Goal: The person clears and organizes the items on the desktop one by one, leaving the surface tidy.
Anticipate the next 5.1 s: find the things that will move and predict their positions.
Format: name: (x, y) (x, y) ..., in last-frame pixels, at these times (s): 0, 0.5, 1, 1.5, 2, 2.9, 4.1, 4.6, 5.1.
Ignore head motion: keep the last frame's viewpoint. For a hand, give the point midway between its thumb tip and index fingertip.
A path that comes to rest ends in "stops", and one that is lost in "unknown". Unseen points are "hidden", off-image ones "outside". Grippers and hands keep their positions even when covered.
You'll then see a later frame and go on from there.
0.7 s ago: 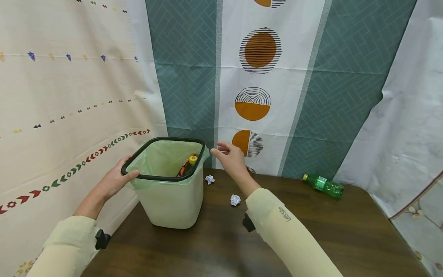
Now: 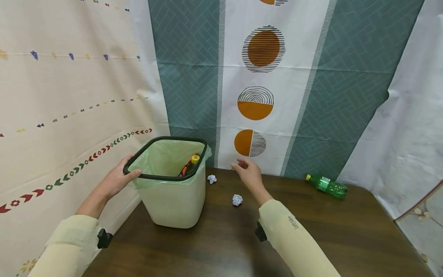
crumpled white paper ball: (237, 200) (237, 200) (237, 200) (237, 200) (237, 199) (239, 199) (239, 168) (225, 161) (214, 157)
right hand: (232, 162) (241, 179) (243, 193) (242, 195) (237, 198) (240, 199) (236, 167) (222, 160) (212, 155)

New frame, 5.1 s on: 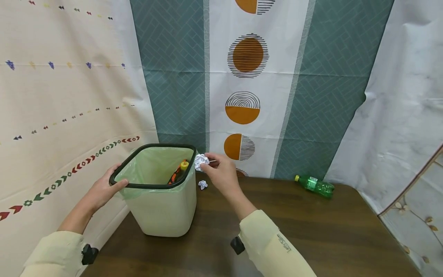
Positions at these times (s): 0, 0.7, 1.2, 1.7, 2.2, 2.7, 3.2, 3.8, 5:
crumpled white paper ball: (201, 162) (180, 160) hidden hidden hidden hidden hidden hidden hidden
right hand: (200, 160) (178, 160) (176, 159) (189, 157) (218, 159) (251, 165) (295, 171) (324, 181) (323, 187)

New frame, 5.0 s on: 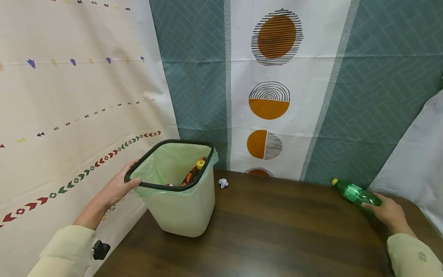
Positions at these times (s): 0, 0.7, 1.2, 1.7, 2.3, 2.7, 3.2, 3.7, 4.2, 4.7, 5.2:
green plastic bottle with yellow cap: (357, 195) (348, 205) (341, 214) (324, 211) (303, 193) (290, 189) (280, 175) (264, 159) (243, 147) (214, 144) (199, 145)
right hand: (368, 198) (359, 209) (350, 218) (333, 216) (312, 198) (299, 184) (289, 170) (274, 156) (252, 143) (221, 139) (203, 141)

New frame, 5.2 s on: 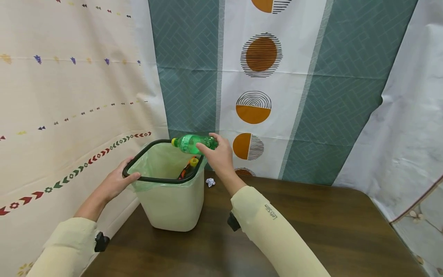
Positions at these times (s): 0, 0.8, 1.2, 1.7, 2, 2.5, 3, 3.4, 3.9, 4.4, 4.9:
green plastic bottle with yellow cap: (195, 144) (172, 177) stops
small crumpled white paper ball: (210, 182) (210, 182) (210, 182) (210, 182) (210, 182) (210, 182) (210, 182) (210, 182) (211, 182) (212, 184) (224, 182)
right hand: (201, 138) (202, 136) (209, 137) (225, 142) (233, 151) (233, 168) (225, 174) (217, 176) (210, 176) (212, 183) (223, 182)

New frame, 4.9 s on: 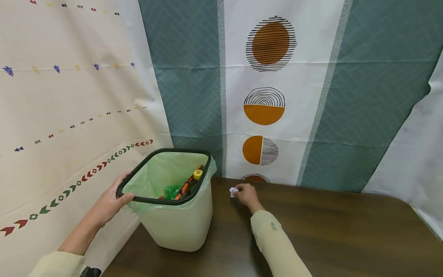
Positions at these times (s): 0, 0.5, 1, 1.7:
small crumpled white paper ball: (234, 192) (247, 186) (258, 179) hidden
right hand: (232, 191) (245, 187) (256, 178) unknown

